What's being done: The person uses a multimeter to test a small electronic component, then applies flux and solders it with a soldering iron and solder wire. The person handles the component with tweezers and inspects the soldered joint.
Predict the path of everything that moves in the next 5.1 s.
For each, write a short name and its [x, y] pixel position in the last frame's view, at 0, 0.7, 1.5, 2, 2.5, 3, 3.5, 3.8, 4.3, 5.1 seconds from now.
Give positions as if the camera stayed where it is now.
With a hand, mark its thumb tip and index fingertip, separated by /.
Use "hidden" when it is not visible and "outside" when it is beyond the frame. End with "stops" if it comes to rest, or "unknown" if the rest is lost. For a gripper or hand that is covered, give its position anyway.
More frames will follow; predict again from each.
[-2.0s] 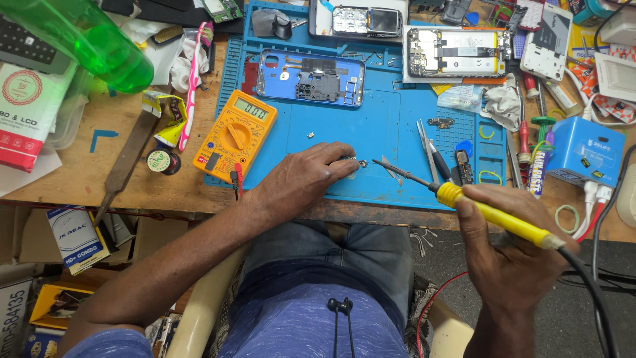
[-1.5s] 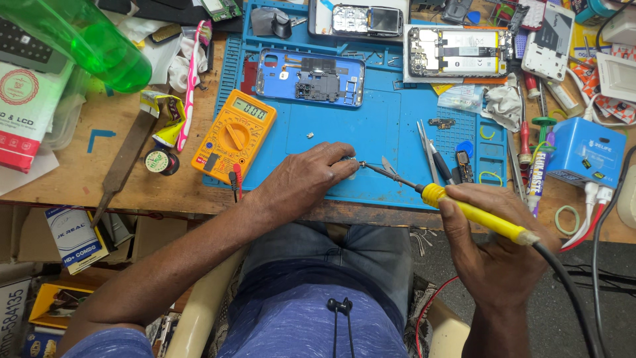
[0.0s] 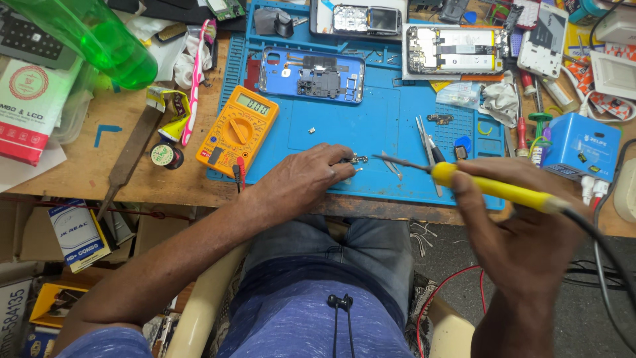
yellow soldering iron: [463, 181] [453, 192] [440, 189] [436, 183] [437, 177] [471, 191] [447, 190] [439, 188] [432, 185] [420, 181]
right hand: [457, 175]/[465, 164] [449, 185]/[458, 174] [437, 185]/[444, 176] [431, 182]/[439, 169] [435, 176]/[442, 165] [474, 188]/[483, 181] [448, 186]/[456, 176] [437, 187]/[446, 175] [430, 184]/[438, 173] [413, 178]/[420, 165]

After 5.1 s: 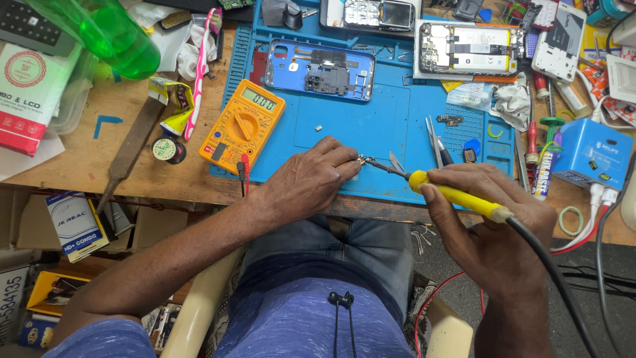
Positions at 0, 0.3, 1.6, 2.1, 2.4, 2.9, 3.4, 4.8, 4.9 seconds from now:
yellow soldering iron: [433, 187] [434, 183] [437, 179] [446, 187] [468, 202] [448, 201] [441, 196] [496, 192] [504, 199]
left hand: [338, 180]/[358, 163] [336, 180]/[357, 165] [333, 181]/[358, 164] [331, 185]/[359, 168] [331, 191]/[357, 171] [330, 187]/[355, 167] [331, 185]/[355, 166] [332, 186]/[348, 170] [336, 182]/[347, 168]
right hand: [426, 184]/[434, 171] [429, 180]/[435, 167] [432, 178]/[439, 167] [444, 182]/[452, 169] [467, 198]/[476, 189] [445, 196]/[455, 184] [437, 192]/[447, 181] [495, 189]/[503, 181] [510, 198]/[517, 190]

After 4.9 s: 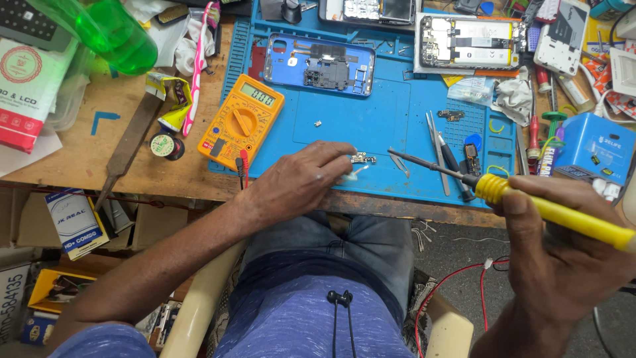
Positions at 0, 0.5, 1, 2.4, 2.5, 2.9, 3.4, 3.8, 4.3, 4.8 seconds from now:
yellow soldering iron: [509, 195] [510, 212] [512, 215] [513, 216] [512, 216] [511, 217] [509, 219] [515, 220] [506, 220] [504, 220]
small black circuit board: [363, 158] [363, 158] [363, 158] [363, 158] [363, 158] [363, 158] [358, 170] [363, 170] [363, 170] hidden
round blue-white desoldering wick spool: [348, 176] [358, 162] [355, 155] [353, 158] [356, 163] [358, 145] [350, 152] [333, 146] [338, 162] [348, 159]
left hand: [337, 178]/[348, 164] [349, 168]/[352, 154] [347, 161]/[347, 150] [340, 159]/[350, 149] [340, 159]/[351, 153] [364, 150]/[353, 132] [349, 155]/[348, 144] [352, 164]/[327, 140] [342, 173]/[334, 156] [348, 158]/[345, 151]
right hand: [515, 194]/[523, 186] [519, 218]/[529, 214] [522, 224]/[530, 219] [522, 232]/[529, 219] [521, 231]/[527, 221] [521, 235]/[528, 223] [518, 234]/[526, 223] [526, 237]/[533, 227] [515, 233]/[522, 224] [513, 232]/[520, 224]

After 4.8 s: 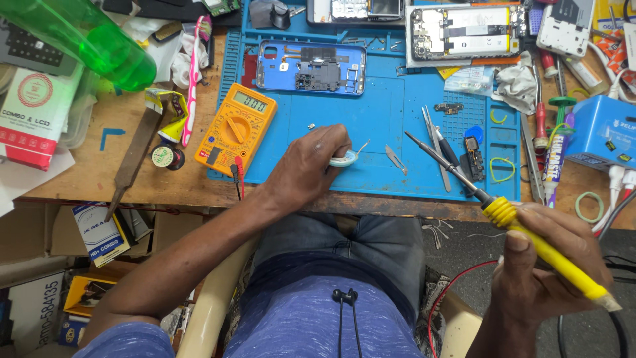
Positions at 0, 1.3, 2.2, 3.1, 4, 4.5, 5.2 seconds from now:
yellow soldering iron: [509, 219] [470, 213] [440, 201] [425, 176] [420, 170] [421, 173] [420, 184]
round blue-white desoldering wick spool: [344, 159] [344, 172] stops
left hand: [345, 158]/[339, 151] [353, 192]/[351, 162] [353, 192]/[350, 163] [352, 194]/[350, 160] [353, 193]/[350, 160] [354, 192]/[349, 161] [344, 189]/[349, 166]
right hand: [518, 232]/[527, 222] [474, 216]/[486, 209] [435, 197]/[444, 186] [422, 172]/[425, 159] [412, 169]/[413, 153] [412, 171]/[415, 158] [414, 181]/[418, 167]

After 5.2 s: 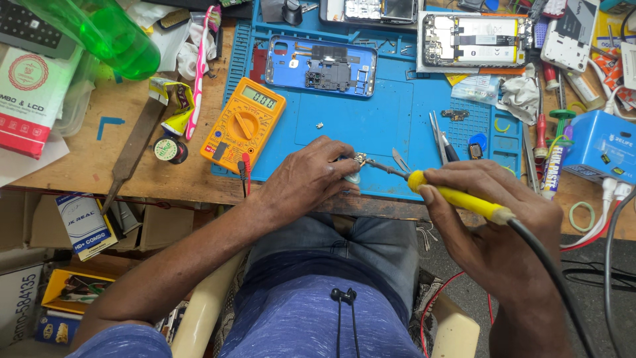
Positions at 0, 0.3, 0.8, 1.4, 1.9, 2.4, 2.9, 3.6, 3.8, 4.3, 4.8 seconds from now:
yellow soldering iron: [433, 188] [492, 204] [515, 216] [570, 238] outside outside outside hidden hidden hidden hidden
small black circuit board: [360, 159] [362, 159] [364, 161] [363, 159] [354, 134] [343, 135] [319, 154] [319, 77] [276, 108] [345, 116] [393, 129]
round blue-white desoldering wick spool: [351, 178] [335, 173] hidden hidden [287, 157] stops
tiny silver connector: [320, 125] [320, 125] [320, 125] [320, 125] [320, 125] [320, 125] [320, 125] [320, 125] [320, 125] [363, 123] [416, 132]
left hand: [351, 191]/[357, 168] [338, 185]/[341, 166] [353, 166]/[356, 155] [351, 164]/[356, 157] [342, 141]/[343, 135] [328, 140]/[329, 125] [323, 155]/[324, 144] [306, 92]/[308, 72] [272, 119]/[270, 91] [337, 123]/[343, 114] [388, 135]/[391, 127]
right hand: [430, 186]/[435, 172] [495, 201]/[505, 192] [523, 225]/[534, 218] [601, 254]/[600, 244] outside outside outside [351, 167]/[357, 139] [311, 154]/[314, 126] [365, 125]/[367, 117] [421, 138]/[424, 128]

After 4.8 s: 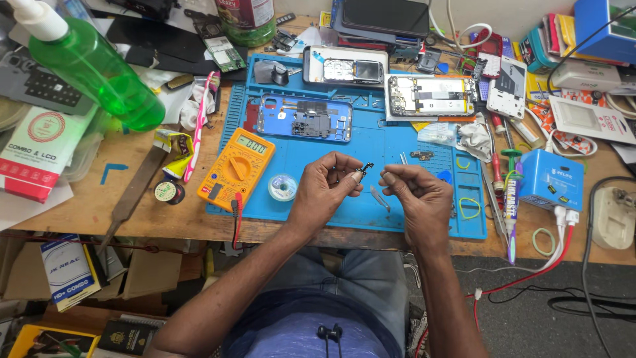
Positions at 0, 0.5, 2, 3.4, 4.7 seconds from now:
left hand: [359, 175]/[362, 169] [363, 179]/[364, 173] [365, 179]/[366, 169] [366, 180]/[367, 168] [370, 183]/[369, 171]
right hand: [387, 178]/[389, 170] [381, 177]/[391, 166] [387, 176]/[398, 158] [378, 178]/[402, 149] [380, 177]/[398, 152]

